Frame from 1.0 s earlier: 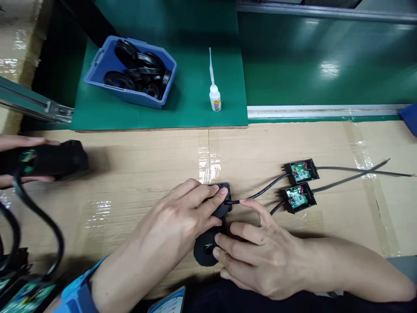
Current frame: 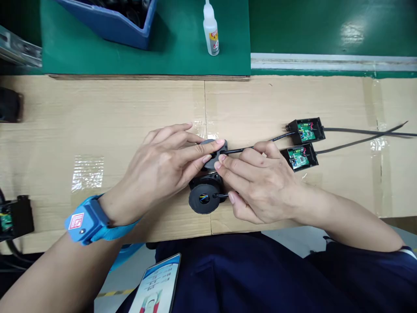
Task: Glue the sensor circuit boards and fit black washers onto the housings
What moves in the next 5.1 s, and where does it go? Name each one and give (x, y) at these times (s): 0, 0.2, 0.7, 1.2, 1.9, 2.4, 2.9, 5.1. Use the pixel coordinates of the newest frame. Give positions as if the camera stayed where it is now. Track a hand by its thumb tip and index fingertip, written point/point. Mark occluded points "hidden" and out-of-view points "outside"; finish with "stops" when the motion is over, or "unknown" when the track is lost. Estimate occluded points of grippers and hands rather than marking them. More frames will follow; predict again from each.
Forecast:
black sensor housing with cabled circuit box: (215, 152) (217, 153) (215, 156) (213, 155) (213, 155) (208, 153) (206, 152) (208, 162)
black sensor housing with cabled circuit box: (205, 194) (206, 195) (206, 196) (208, 188) (209, 187) (204, 186) (202, 185) (205, 186)
left hand: (206, 159)/(221, 143) (205, 157)/(221, 142) (210, 154)/(227, 139) (204, 216)/(217, 214) (206, 205)/(222, 203) (203, 207)/(216, 201) (202, 224)/(215, 207) (214, 202)/(220, 196)
right hand: (230, 192)/(218, 173) (229, 189)/(220, 173) (234, 184)/(224, 173) (229, 187)/(225, 178) (231, 190)/(222, 175) (217, 203)/(214, 169) (215, 199)/(213, 168) (224, 190)/(214, 178)

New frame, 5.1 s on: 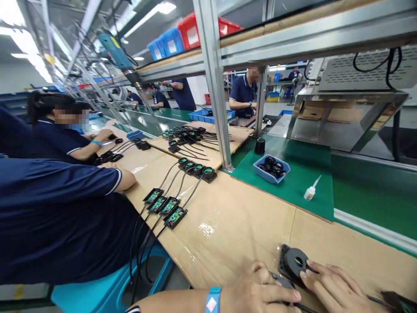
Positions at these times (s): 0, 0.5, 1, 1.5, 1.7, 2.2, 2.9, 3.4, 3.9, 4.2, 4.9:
black sensor housing with cabled circuit box: (293, 263) (298, 256) (298, 255) (298, 256) (299, 256) (301, 257) (301, 257) (301, 257) (303, 259) (303, 264) (302, 271)
black sensor housing with cabled circuit box: (281, 285) (283, 282) (282, 285) (281, 285) (281, 285) (281, 284) (284, 296) (289, 309) outside stops
left hand: outside/(293, 312) (289, 309)/(301, 309) (287, 308)/(298, 306) (288, 303)/(297, 309) (286, 301)/(297, 309) (280, 298)/(293, 311) (290, 305)/(284, 291) outside/(284, 301) (300, 273)/(299, 260) (300, 283)/(297, 268) (302, 286)/(297, 265)
right hand: (305, 302)/(300, 280) (304, 308)/(303, 271) (303, 307)/(301, 274) (304, 300)/(303, 269) (304, 299)/(304, 269) (316, 307)/(312, 291) (324, 297)/(324, 306) (326, 300)/outside (336, 278)/(330, 269) (335, 282)/(332, 280) (329, 294)/(333, 271)

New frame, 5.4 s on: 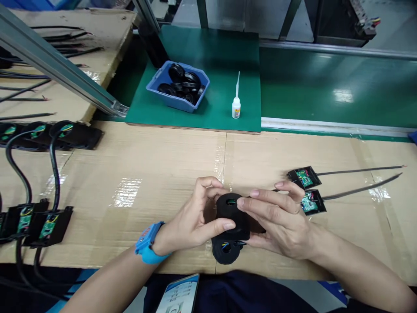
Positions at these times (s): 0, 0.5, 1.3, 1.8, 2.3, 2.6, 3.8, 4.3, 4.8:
black sensor housing with cabled circuit box: (231, 213) (223, 199) (222, 197) (231, 191) (233, 186) (246, 176) hidden hidden hidden
black sensor housing with cabled circuit box: (226, 250) (226, 250) (223, 242) (229, 223) (227, 216) (232, 200) hidden hidden hidden
left hand: (234, 224)/(225, 189) (220, 221)/(220, 191) (222, 251)/(216, 176) (225, 235)/(223, 196) (231, 231)/(224, 189) (232, 211)/(237, 175) (72, 247)/(63, 221) outside/(13, 276) (4, 143)/(1, 127)
right hand: (242, 231)/(239, 209) (250, 253)/(251, 228) (255, 253)/(246, 219) (318, 229)/(301, 173) (313, 221)/(317, 198) (328, 241)/(348, 221) unknown

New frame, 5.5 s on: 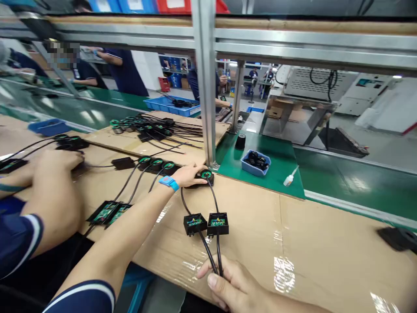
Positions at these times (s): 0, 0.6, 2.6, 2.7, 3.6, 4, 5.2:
pair of black sensor housings with cabled circuit boxes: (203, 176) (286, 213) (377, 235) stops
black sensor housing with cabled circuit box: hidden hidden (156, 168) (156, 168) (152, 167) (156, 167) (230, 206)
black sensor housing with cabled circuit box: hidden hidden (170, 170) (170, 170) (167, 171) (171, 170) (239, 209)
left hand: (204, 178)/(204, 171) (287, 219)/(279, 204) (172, 241)/(165, 219) (135, 255)/(125, 235) (110, 231)/(104, 248) (146, 175)/(144, 170) (240, 214)/(230, 202)
right hand: (210, 276)/(197, 277) outside unknown

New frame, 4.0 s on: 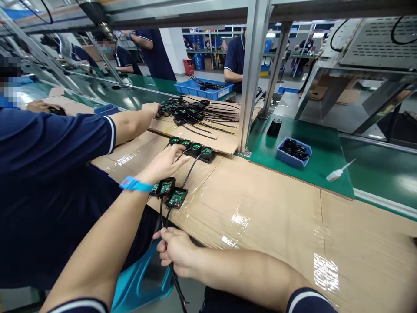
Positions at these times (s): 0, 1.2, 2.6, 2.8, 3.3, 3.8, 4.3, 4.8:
black sensor housing with cabled circuit box: (195, 150) (269, 196) (301, 234) stops
black sensor housing with cabled circuit box: (207, 154) (276, 198) (307, 216) stops
black slotted washer: hidden hidden hidden (302, 164) (281, 192) (276, 194) stops
black slotted washer: hidden hidden hidden hidden (277, 181) (283, 213) (289, 208) (289, 208)
white glue bottle with long nozzle: (335, 175) (335, 175) (334, 174) (337, 170) (388, 210) (407, 231) (407, 230) (400, 238)
left hand: (187, 157)/(184, 152) (279, 204)/(264, 191) (306, 152)/(306, 146) (307, 155)/(296, 159) (282, 185)/(274, 189) (280, 223)/(284, 221) (309, 247)/(311, 229) (301, 239)/(311, 221)
right hand: (162, 228)/(156, 237) outside (334, 173)/(334, 171) (325, 171)/(325, 168) (373, 203)/(360, 201) (406, 226)/(382, 223) outside/(396, 228) (411, 227)/(386, 235)

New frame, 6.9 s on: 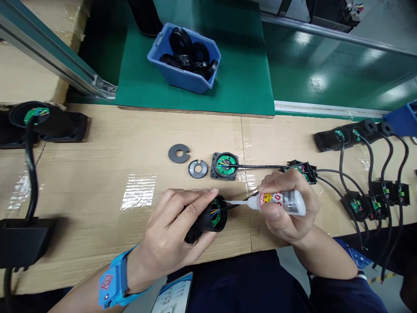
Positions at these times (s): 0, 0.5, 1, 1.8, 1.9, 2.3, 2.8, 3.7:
black sensor housing with cabled circuit box: (210, 216) (207, 212) (205, 209) (218, 207) (218, 208) (220, 208) (222, 214) (222, 214)
black sensor housing with cabled circuit box: (225, 166) (225, 166) (225, 166) (225, 166) (225, 166) (225, 166) (225, 166) (217, 180)
white glue bottle with long nozzle: (279, 203) (276, 198) (269, 186) (260, 179) (258, 180) (259, 178) (289, 162) (284, 164)
left hand: (210, 216)/(216, 194) (206, 208)/(215, 195) (201, 206)/(216, 207) (223, 219)/(224, 191) (223, 220)/(224, 191) (226, 221)/(226, 191) (220, 210)/(215, 177) (221, 186)/(220, 166)
right hand: (260, 208)/(260, 193) (255, 203)/(258, 192) (252, 184)/(257, 189) (248, 172)/(252, 182) (244, 174)/(250, 184) (247, 172)/(250, 182) (291, 144)/(282, 164) (275, 157)/(272, 166)

